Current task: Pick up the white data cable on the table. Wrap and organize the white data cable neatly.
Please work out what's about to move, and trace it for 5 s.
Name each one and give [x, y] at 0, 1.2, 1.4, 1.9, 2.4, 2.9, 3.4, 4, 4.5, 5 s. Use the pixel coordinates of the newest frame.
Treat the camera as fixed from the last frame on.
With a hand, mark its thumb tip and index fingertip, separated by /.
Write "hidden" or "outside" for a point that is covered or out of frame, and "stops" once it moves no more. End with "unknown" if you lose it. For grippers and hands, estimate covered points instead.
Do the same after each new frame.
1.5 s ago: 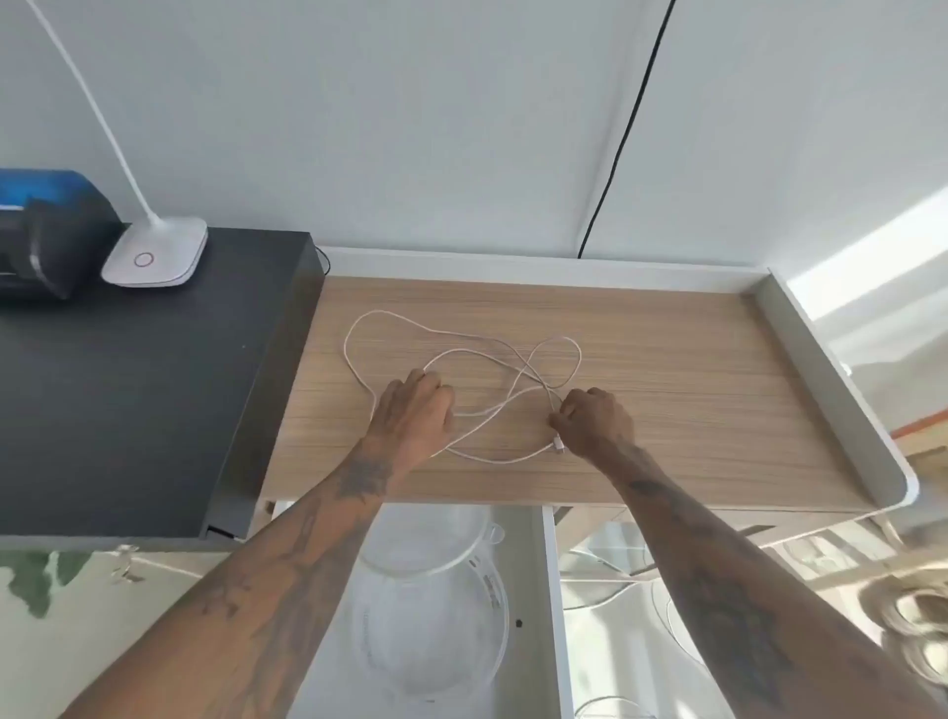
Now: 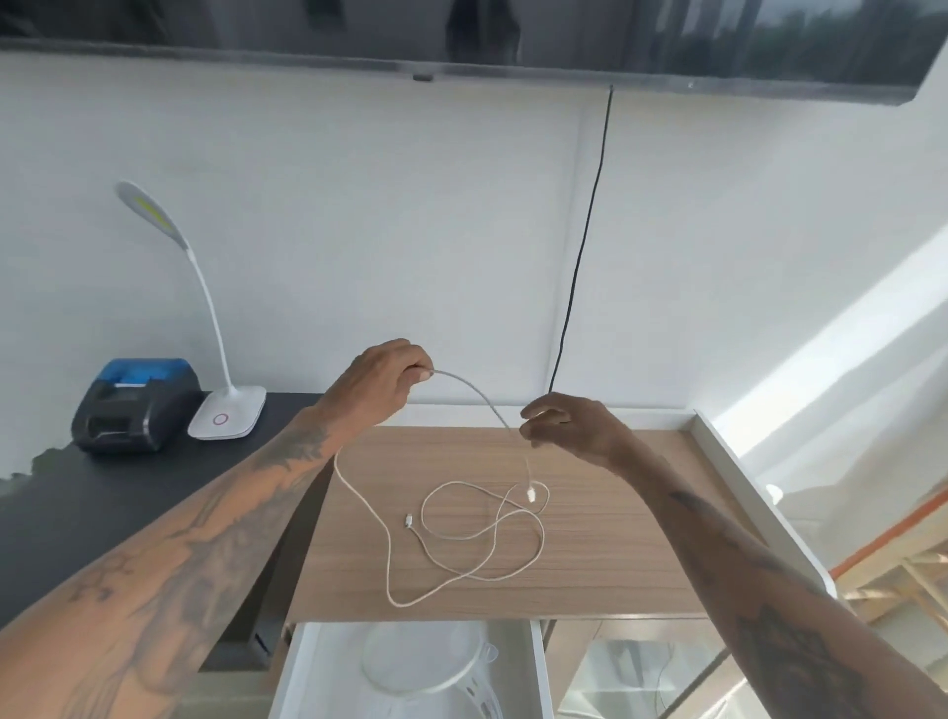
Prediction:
white data cable: [467, 511] [408, 594] [417, 598] [438, 598] [427, 623] [490, 599] [380, 635] [452, 591] [382, 557] [429, 487]
left hand: [417, 367]/[423, 377] [411, 379]/[438, 386] [448, 408]/[450, 446] [430, 412]/[438, 416] [436, 357]/[430, 370] [504, 524]/[506, 539] [417, 369]/[421, 375] [505, 514]/[515, 523] [424, 387]/[421, 395] [413, 408]/[454, 409]
right hand: [525, 431]/[524, 422] [413, 370]/[383, 359] [415, 337]/[399, 281] [480, 423]/[444, 390] [464, 431]/[416, 423] [516, 317]/[505, 268] [458, 429]/[412, 441] [463, 367]/[432, 319] [438, 436]/[402, 453] [453, 420]/[407, 397]

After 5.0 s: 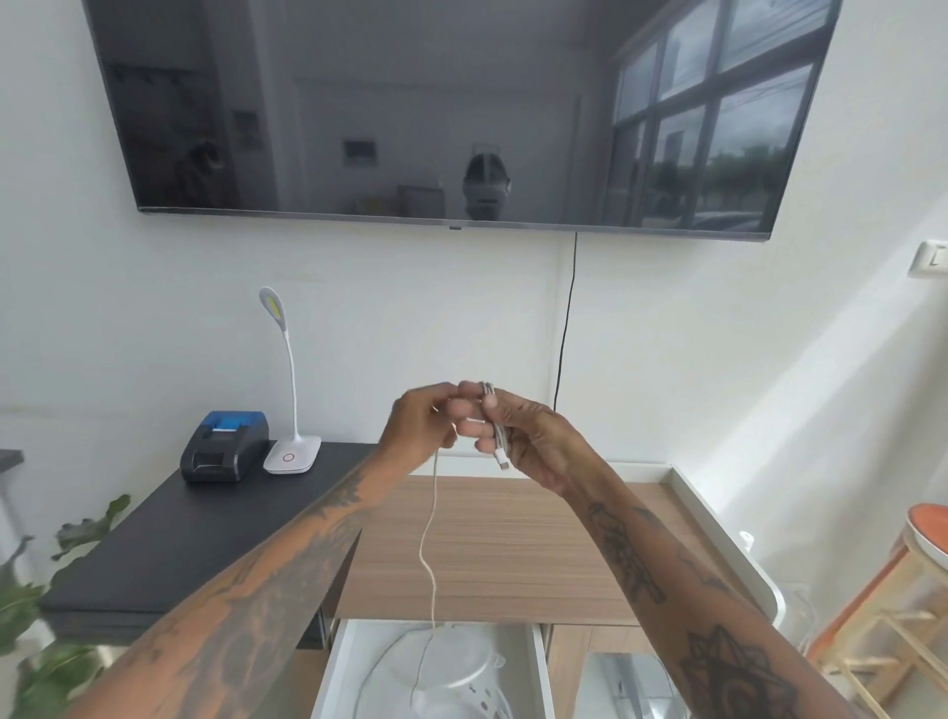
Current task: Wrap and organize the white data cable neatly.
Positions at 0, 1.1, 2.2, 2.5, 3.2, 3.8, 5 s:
white data cable: [467, 445] [481, 426] [482, 408] [479, 447] [480, 391] [485, 435] [493, 435]
left hand: [455, 409]/[480, 406] [489, 467]/[495, 480] [486, 447]/[485, 470] [468, 409]/[464, 415] [500, 433]/[505, 450] [467, 382]/[461, 384] [473, 397]/[479, 405]
right hand: [481, 399]/[459, 390] [472, 388]/[463, 364] [470, 393]/[458, 385] [478, 408]/[454, 440] [474, 373]/[463, 362] [478, 406]/[457, 420] [493, 392]/[465, 417]

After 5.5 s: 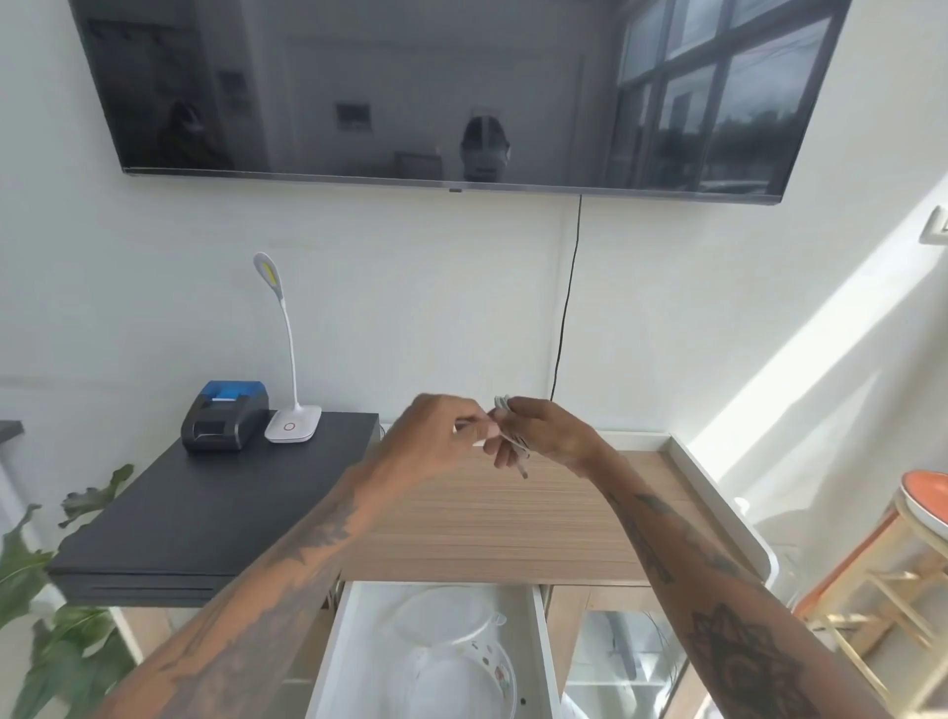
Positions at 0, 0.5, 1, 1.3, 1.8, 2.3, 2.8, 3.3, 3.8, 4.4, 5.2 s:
white data cable: [507, 427] [494, 430] [481, 426] [494, 428] [477, 436] [465, 453] [471, 457] [462, 452] [464, 460] [464, 468] [454, 520]
left hand: [491, 426]/[495, 434] [478, 384]/[492, 393] [464, 399]/[468, 398] [459, 419]/[462, 427] [486, 442]/[482, 445] [466, 446]/[460, 441] [456, 468]/[474, 464] [449, 462]/[442, 468] [425, 473]/[432, 479] [462, 477]/[446, 479] [446, 520]/[440, 503]
right hand: [496, 409]/[492, 433] [489, 386]/[471, 427] [496, 389]/[480, 408] [509, 390]/[494, 412] [491, 404]/[478, 428] [474, 416]/[471, 445] [485, 417]/[464, 436] [481, 415]/[464, 430] [481, 418]/[467, 443] [480, 431]/[471, 456] [469, 530]/[474, 511]

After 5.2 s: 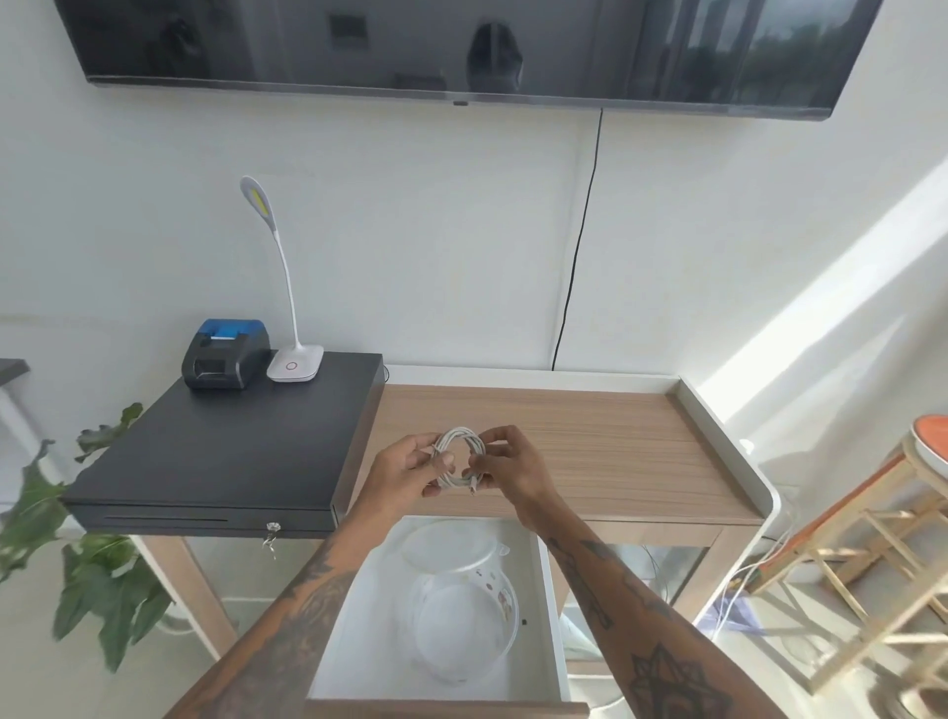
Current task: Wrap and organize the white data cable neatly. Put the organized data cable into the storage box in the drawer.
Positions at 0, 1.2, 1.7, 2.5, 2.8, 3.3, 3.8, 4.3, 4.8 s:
white data cable: [459, 457] [459, 589] [459, 577] stops
round translucent plastic lid: [449, 544] [449, 544] [449, 544] [460, 560] [465, 601] [462, 603] [460, 603] [460, 566] [461, 565]
left hand: [451, 457]/[444, 441] [439, 611]/[445, 619] [424, 604]/[435, 596] [415, 568]/[403, 567] [417, 611]/[408, 607] [412, 617]/[410, 595] [421, 602]/[404, 580] [422, 569]/[425, 521] [444, 560]/[419, 528]
right hand: [474, 467]/[479, 449] [482, 608]/[476, 603] [501, 567]/[487, 569] [513, 555]/[508, 549] [523, 607]/[517, 598] [514, 618]/[513, 598] [502, 598]/[509, 577] [502, 560]/[508, 542] [502, 550]/[504, 534]

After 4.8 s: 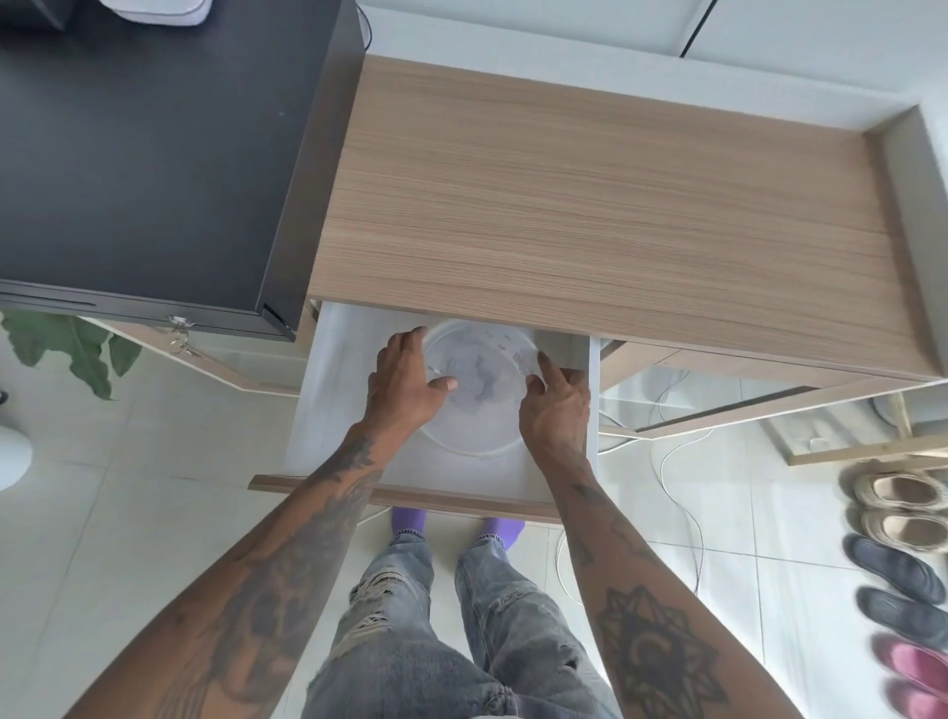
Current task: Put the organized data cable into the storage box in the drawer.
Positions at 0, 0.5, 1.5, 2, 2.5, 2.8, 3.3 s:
left hand: [453, 377]/[420, 326] [452, 379]/[411, 335] [410, 436]/[418, 344] [483, 473]/[485, 399] [467, 480]/[476, 423] [468, 475]/[477, 424] [474, 469]/[472, 428]
right hand: [538, 375]/[543, 350] [525, 368]/[537, 344] [521, 373]/[524, 344] [520, 379]/[516, 360] stops

